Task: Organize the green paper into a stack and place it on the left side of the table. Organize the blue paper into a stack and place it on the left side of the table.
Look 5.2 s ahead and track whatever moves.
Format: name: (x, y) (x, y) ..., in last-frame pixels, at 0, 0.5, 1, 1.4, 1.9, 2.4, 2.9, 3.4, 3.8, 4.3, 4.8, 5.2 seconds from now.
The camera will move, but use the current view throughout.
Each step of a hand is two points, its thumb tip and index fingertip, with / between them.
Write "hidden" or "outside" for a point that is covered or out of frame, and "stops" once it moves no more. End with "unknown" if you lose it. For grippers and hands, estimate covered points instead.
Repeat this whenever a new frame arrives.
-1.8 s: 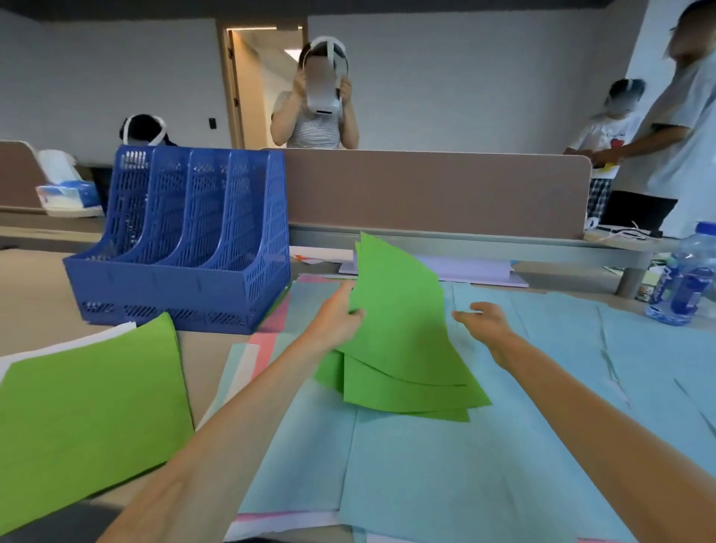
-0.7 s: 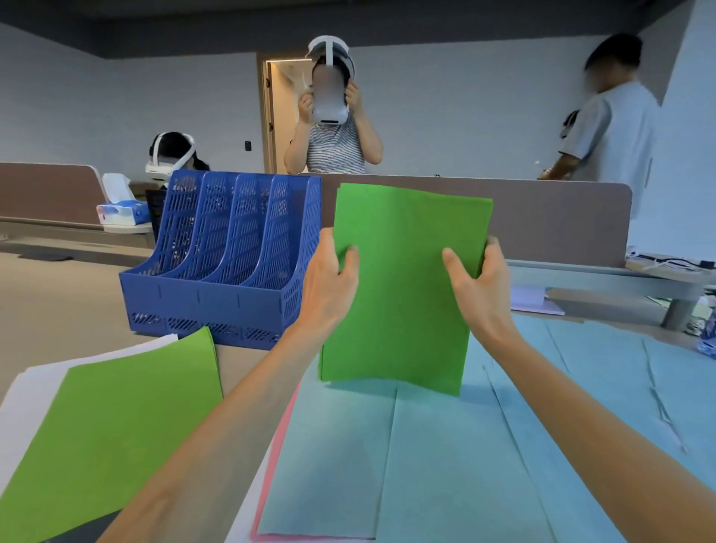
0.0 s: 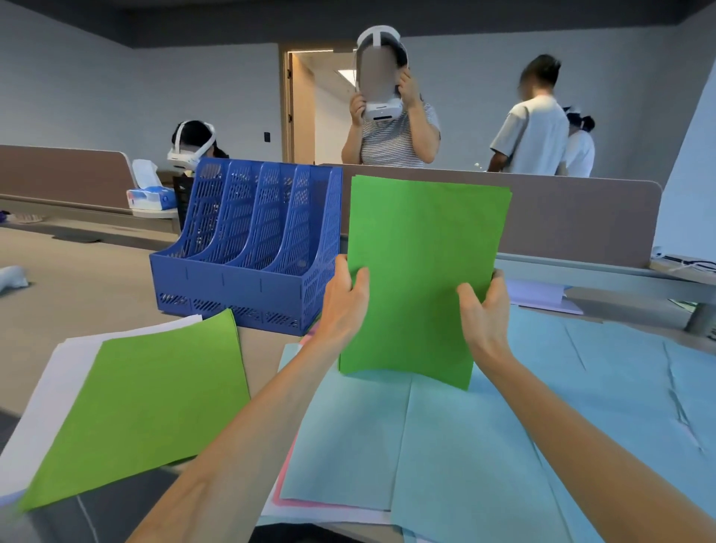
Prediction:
green paper stack: (421, 280) (304, 294) (178, 381) (175, 392) (163, 389) stops
blue paper stack: (447, 431) (447, 431) (447, 431) (447, 431) (447, 431) (447, 431) (441, 430) (413, 429) (402, 429) (392, 420) (403, 333) (392, 334)
left hand: (366, 268)/(342, 251) (235, 285)/(243, 280) (96, 372)/(91, 365) (89, 386)/(78, 375) (178, 346)/(182, 334) (348, 343)/(346, 349) (341, 344)/(331, 335) (339, 348)/(320, 335) (340, 356)/(326, 341) (358, 353)/(344, 333) (351, 296)/(353, 308) (348, 312)/(348, 312)
right hand: (462, 288)/(466, 274) (351, 276)/(353, 261) (222, 341)/(232, 330) (218, 355)/(238, 328) (253, 333)/(261, 316) (414, 338)/(416, 327) (403, 386)/(427, 362) (395, 363)/(405, 342) (380, 373)/(396, 350) (386, 347)/(392, 345) (436, 323)/(434, 320) (417, 321)/(416, 314)

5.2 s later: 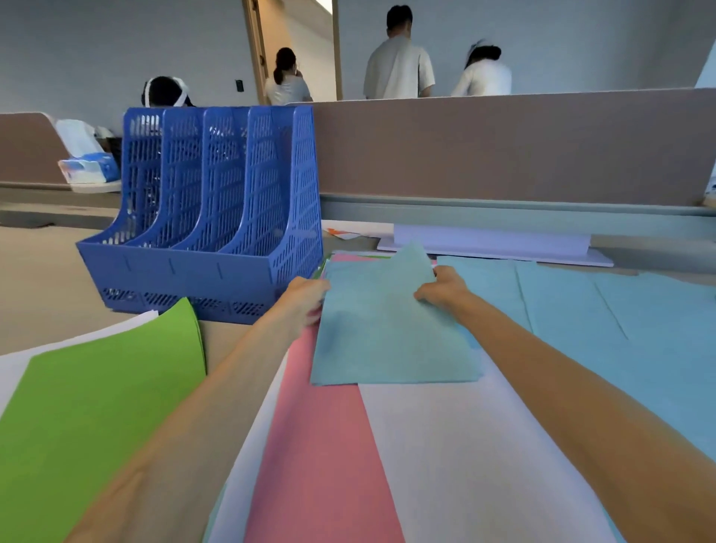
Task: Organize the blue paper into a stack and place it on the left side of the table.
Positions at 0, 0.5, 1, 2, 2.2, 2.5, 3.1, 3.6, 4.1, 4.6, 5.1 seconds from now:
blue paper stack: (388, 322) (393, 336) (383, 346) (429, 343) (459, 336) (467, 336) (469, 332) (477, 333) (406, 223) (389, 273) (395, 246)
left hand: (334, 293)/(334, 292) (342, 302)/(330, 291) (328, 318)/(314, 306) (370, 308)/(365, 300) (388, 304)/(379, 297) (391, 302)/(388, 291) (400, 294)/(388, 292) (440, 294)/(414, 284) (345, 198)/(332, 178) (312, 185)/(315, 167) (331, 232)/(332, 222)
right hand: (419, 295)/(417, 287) (434, 288)/(443, 287) (437, 311)/(471, 305) (472, 296)/(488, 298) (515, 320)/(529, 313) (549, 314)/(544, 306) (517, 294)/(534, 296) (486, 283)/(497, 288) (445, 211)/(444, 206) (435, 211)/(446, 189) (440, 251)/(442, 232)

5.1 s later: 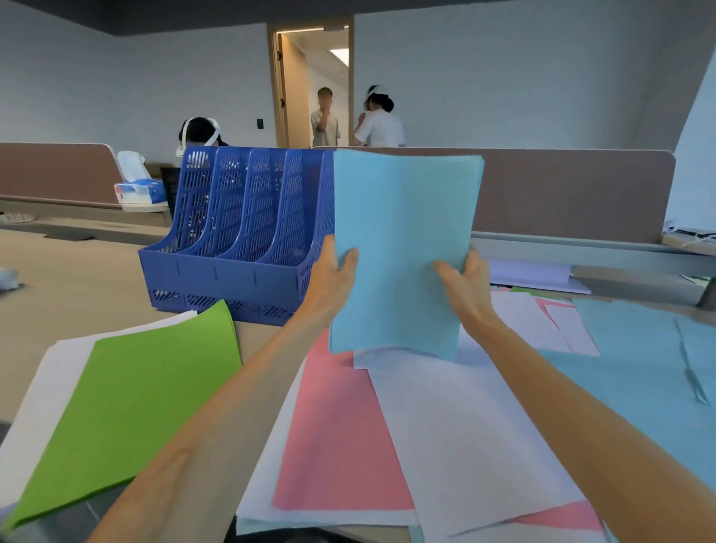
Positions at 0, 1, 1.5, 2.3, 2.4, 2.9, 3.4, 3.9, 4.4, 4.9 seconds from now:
blue paper stack: (403, 254) (270, 288) (176, 396) (150, 403) (150, 403) (150, 403) hidden hidden hidden hidden
blue paper stack: (654, 381) (654, 381) (654, 381) (654, 381) (654, 381) outside outside outside outside outside
left hand: (353, 247)/(353, 240) (205, 283)/(208, 281) (107, 385)/(93, 362) (305, 317)/(315, 307) (359, 320)/(364, 309) (563, 357)/(518, 324) (602, 384)/(584, 361) outside/(703, 372) (658, 360)/(601, 333) (672, 354)/(659, 353)
right hand: (436, 266)/(438, 252) (334, 274)/(334, 264) (231, 350)/(247, 338) (361, 327)/(371, 302) (413, 331)/(424, 308) (709, 413)/outside outside outside outside outside

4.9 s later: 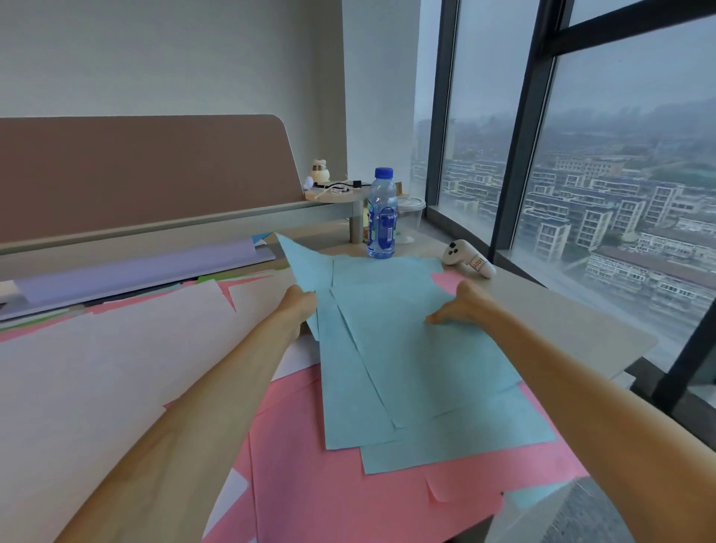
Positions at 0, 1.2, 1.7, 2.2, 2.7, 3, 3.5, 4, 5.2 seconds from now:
blue paper stack: (408, 353) (377, 313) (362, 304) (356, 324) (318, 304) (261, 234) (194, 103) (208, 241) (186, 266)
left hand: (316, 298)/(315, 299) (277, 306)/(284, 302) (287, 295)/(291, 294) (292, 302)/(292, 302) (284, 273)/(283, 261) (206, 200)/(196, 196) (51, 88)/(100, 93) (99, 134)/(120, 155) (113, 283)/(109, 287)
right hand: (426, 319)/(457, 303) (427, 281)/(431, 275) (404, 287)/(408, 278) (378, 288)/(389, 283) (343, 260)/(360, 264) (312, 224)/(313, 209) (301, 148)/(325, 124) (274, 221)/(285, 193) (266, 252)/(264, 223)

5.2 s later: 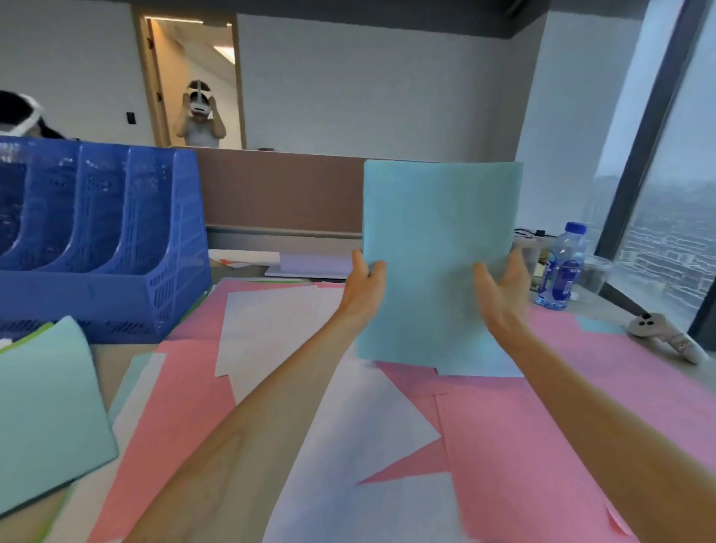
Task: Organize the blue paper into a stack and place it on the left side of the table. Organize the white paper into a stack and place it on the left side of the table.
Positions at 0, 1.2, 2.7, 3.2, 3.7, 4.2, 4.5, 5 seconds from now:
blue paper stack: (436, 266) (58, 418) outside stops
white paper stack: (324, 386) (324, 386) (333, 387) (332, 374) (290, 341) (304, 339) (297, 341) (308, 342)
left hand: (379, 267)/(377, 269) outside (238, 334)/(241, 329) (230, 336)/(237, 334) (245, 320)/(235, 322) (257, 316)/(256, 315) (253, 320)/(244, 317) (258, 326)/(258, 321)
right hand: (483, 271)/(487, 249) (53, 368)/(71, 349) (325, 357)/(360, 329) (344, 330)/(358, 313) (321, 297)/(324, 296) (356, 306)/(363, 322) (368, 302)/(375, 303) (397, 325)/(393, 320)

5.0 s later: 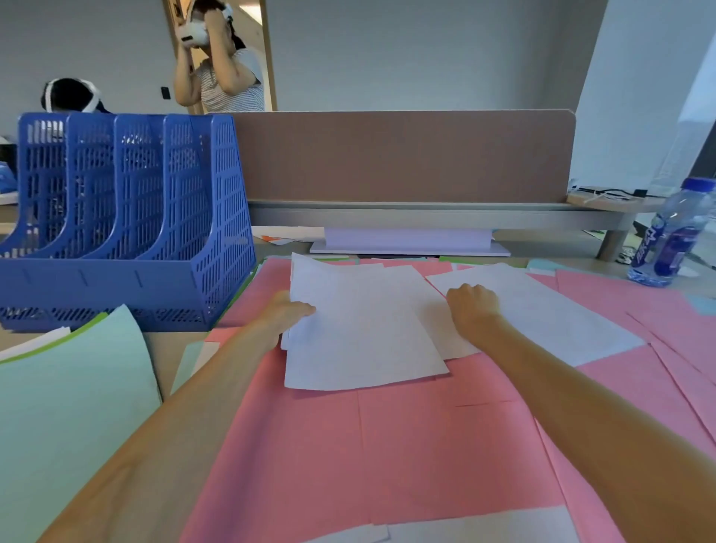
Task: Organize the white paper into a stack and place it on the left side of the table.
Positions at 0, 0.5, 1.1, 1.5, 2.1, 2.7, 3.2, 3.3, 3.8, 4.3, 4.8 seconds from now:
white paper stack: (364, 325) (365, 326) (363, 326) (365, 325) (350, 288) (307, 193) (307, 254) (310, 260) (17, 297) outside outside
left hand: (314, 311)/(313, 304) (313, 313)/(314, 305) (305, 304)/(305, 303) (319, 306)/(318, 304) (315, 274)/(313, 252) (212, 194)/(231, 203) (243, 249)/(246, 253) (257, 280)/(260, 281) outside outside unknown
right hand: (468, 308)/(461, 302) (460, 299)/(456, 295) (388, 273)/(407, 283) (394, 283)/(413, 289) (384, 268)/(405, 272) (366, 181)/(386, 176) (349, 230)/(364, 213) (353, 270)/(357, 250) (116, 255)/(121, 244) outside outside

